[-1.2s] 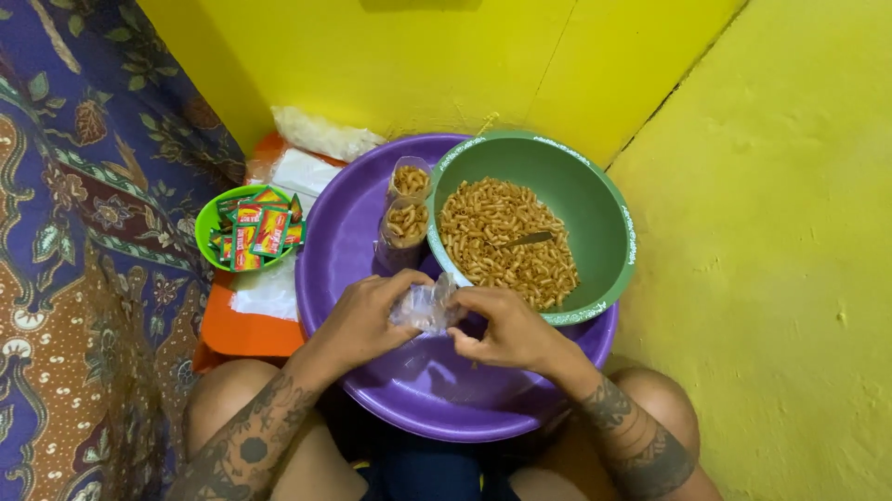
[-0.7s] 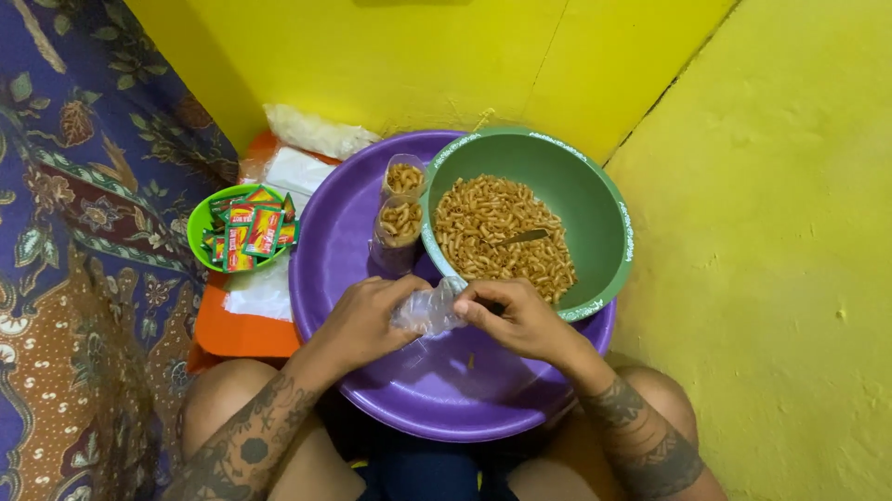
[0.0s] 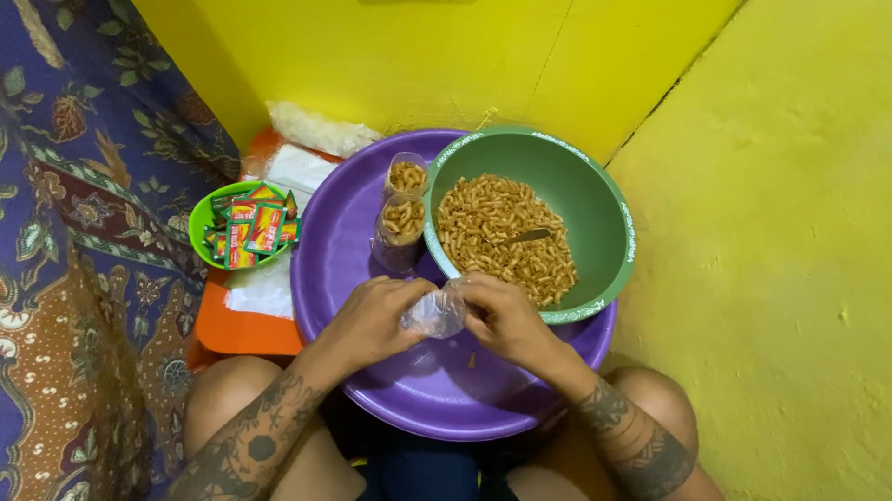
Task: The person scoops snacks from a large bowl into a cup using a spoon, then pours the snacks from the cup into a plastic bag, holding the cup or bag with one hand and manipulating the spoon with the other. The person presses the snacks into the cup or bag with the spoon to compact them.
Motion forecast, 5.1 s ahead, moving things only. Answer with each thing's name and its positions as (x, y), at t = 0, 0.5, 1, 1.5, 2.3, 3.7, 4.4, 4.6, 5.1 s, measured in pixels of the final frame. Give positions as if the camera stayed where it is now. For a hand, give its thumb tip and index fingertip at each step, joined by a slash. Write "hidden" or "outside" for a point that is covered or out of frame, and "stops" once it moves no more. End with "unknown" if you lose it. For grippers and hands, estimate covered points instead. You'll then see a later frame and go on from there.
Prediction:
clear plastic bag: (435, 313) (431, 304) (431, 303) (449, 327) (427, 312) (418, 293) (424, 315) (426, 320) (434, 321)
metal spoon: (521, 238) (521, 238) (521, 238) (521, 238) (521, 238) (546, 229) (497, 272) (482, 277) (472, 286)
left hand: (423, 334)/(434, 295) (384, 322)/(410, 282) (404, 331)/(424, 268) (437, 314)/(451, 313) (446, 314)/(428, 307) (410, 285)/(384, 314) (411, 303)/(388, 328) (424, 309)/(396, 330) (441, 304)/(428, 326)
right hand: (455, 312)/(447, 302) (447, 335)/(445, 266) (468, 304)/(449, 288) (452, 327)/(448, 290) (458, 312)/(444, 290) (557, 222)/(548, 227) (518, 251)/(506, 251) (494, 261)/(484, 256) (481, 275)/(472, 268)

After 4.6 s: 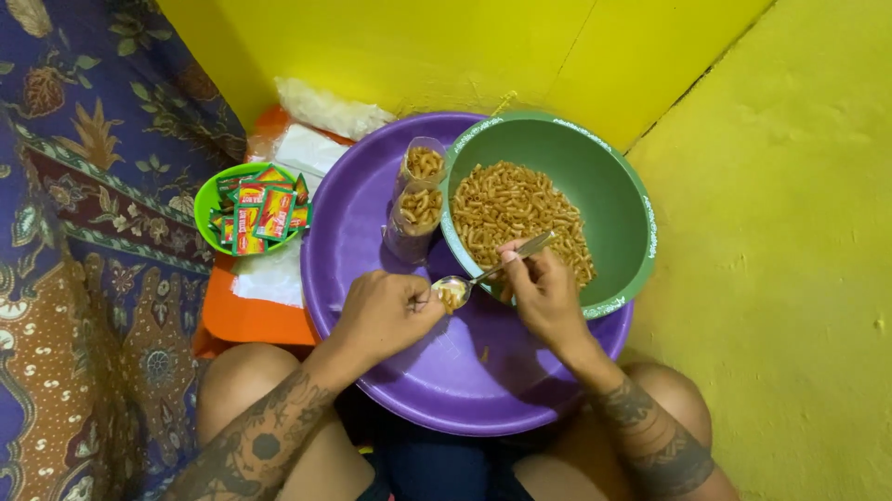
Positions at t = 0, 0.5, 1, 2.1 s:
clear plastic bag: (436, 312) (444, 314) (443, 314) (456, 287)
metal spoon: (495, 270) (485, 279) (441, 290) (543, 243)
left hand: (434, 300)/(406, 321) (452, 296)/(438, 318) (445, 304)/(425, 323) (443, 329)/(448, 289)
right hand: (507, 254)/(497, 249) (494, 268)/(485, 261) (464, 309)/(451, 306) (513, 281)/(525, 247)

